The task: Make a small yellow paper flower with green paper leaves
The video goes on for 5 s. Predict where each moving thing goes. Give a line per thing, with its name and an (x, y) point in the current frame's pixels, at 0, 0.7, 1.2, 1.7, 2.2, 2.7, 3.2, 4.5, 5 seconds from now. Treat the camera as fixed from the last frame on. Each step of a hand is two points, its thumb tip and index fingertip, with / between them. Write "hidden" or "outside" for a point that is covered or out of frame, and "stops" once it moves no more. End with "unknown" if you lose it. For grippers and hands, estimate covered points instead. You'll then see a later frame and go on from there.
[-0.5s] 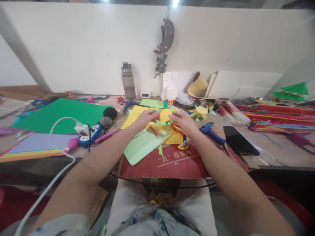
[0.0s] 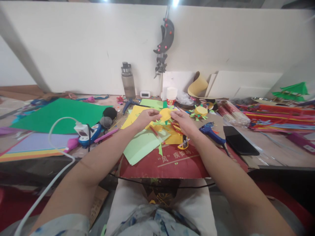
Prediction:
left hand: (162, 117)/(161, 115) (158, 107)/(162, 116) (163, 115)/(161, 117) (158, 109)/(157, 112) (159, 110)/(159, 113) (163, 121)/(162, 112) stops

